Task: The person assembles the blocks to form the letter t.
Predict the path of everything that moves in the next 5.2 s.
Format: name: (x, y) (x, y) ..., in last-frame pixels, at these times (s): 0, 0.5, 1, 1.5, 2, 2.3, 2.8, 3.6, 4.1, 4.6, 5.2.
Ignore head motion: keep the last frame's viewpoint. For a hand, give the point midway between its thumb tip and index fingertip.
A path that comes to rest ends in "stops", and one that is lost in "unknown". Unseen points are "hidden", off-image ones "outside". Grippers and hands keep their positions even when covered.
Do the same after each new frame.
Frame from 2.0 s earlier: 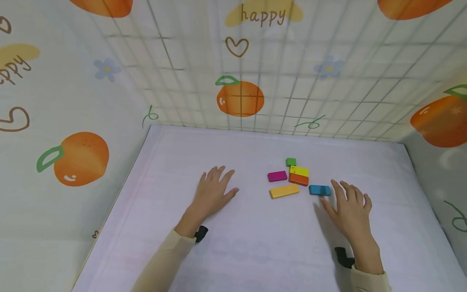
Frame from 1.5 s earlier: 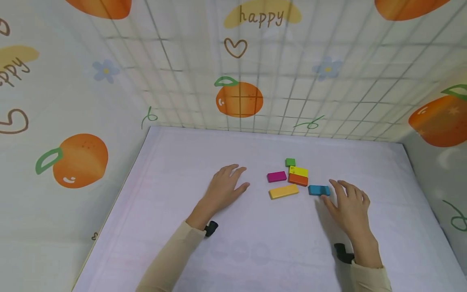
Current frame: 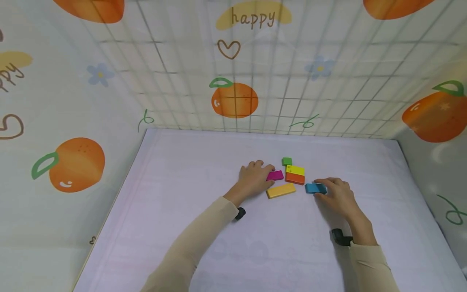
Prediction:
magenta block: (274, 175) (275, 175) (274, 175) (272, 175) (263, 176) (253, 179) (237, 180) (227, 182) (227, 184) stops
blue block: (316, 188) (316, 188) (317, 188) (314, 187) (304, 185) (295, 184) (279, 182) (259, 183) (251, 184) (247, 186) (246, 187)
left hand: (272, 175) (271, 176) (271, 176) (268, 175) (259, 177) (250, 179) (234, 180) (224, 182) stops
right hand: (314, 188) (314, 188) (314, 189) (312, 187) (302, 185) (293, 185) (277, 183) (256, 185) (248, 185) (244, 187) (242, 188)

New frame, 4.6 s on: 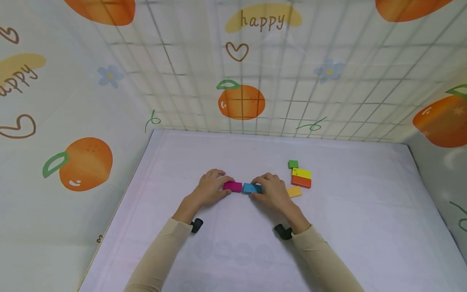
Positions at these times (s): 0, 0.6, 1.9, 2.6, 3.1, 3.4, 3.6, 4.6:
right hand: (250, 189) (248, 190) (248, 190) (263, 186) (286, 183) (296, 183) (301, 182) (302, 180)

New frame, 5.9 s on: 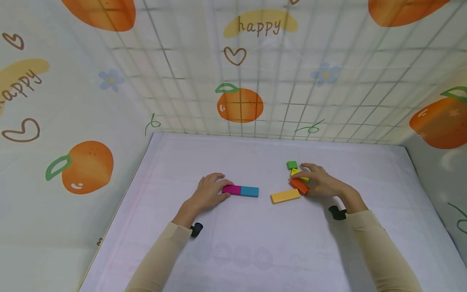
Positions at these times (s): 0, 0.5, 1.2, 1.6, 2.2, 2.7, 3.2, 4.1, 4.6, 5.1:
red-orange block: (299, 186) (301, 183) (286, 182) (275, 178) (265, 176) (259, 175) (251, 174) (244, 177) stops
right hand: (299, 185) (300, 184) (284, 183) (274, 180) (262, 178) (256, 177) (249, 175) (241, 178) stops

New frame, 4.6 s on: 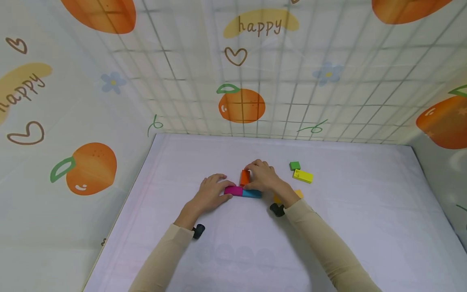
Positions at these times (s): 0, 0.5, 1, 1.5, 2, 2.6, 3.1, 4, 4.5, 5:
right hand: (242, 179) (241, 179) (243, 180) (243, 179) (247, 177) (268, 182) (287, 191) (288, 205) (285, 201) (285, 199)

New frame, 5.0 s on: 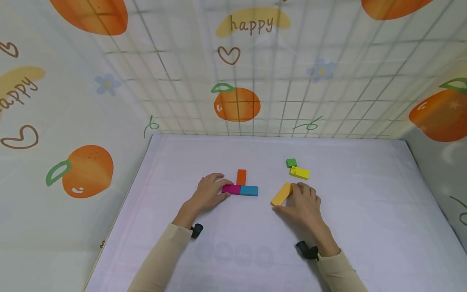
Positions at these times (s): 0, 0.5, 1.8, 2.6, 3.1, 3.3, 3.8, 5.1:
long amber yellow block: (282, 194) (281, 194) (255, 200) (246, 203) (239, 205) stops
right hand: (282, 196) (281, 196) (254, 201) (244, 203) (237, 205) stops

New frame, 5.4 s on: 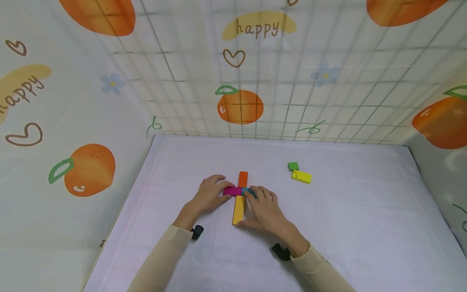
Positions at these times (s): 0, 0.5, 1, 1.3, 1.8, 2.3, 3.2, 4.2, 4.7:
right hand: (240, 208) (253, 204) (266, 199) (273, 193) (285, 180) (291, 169) (292, 167) (293, 167) (290, 174)

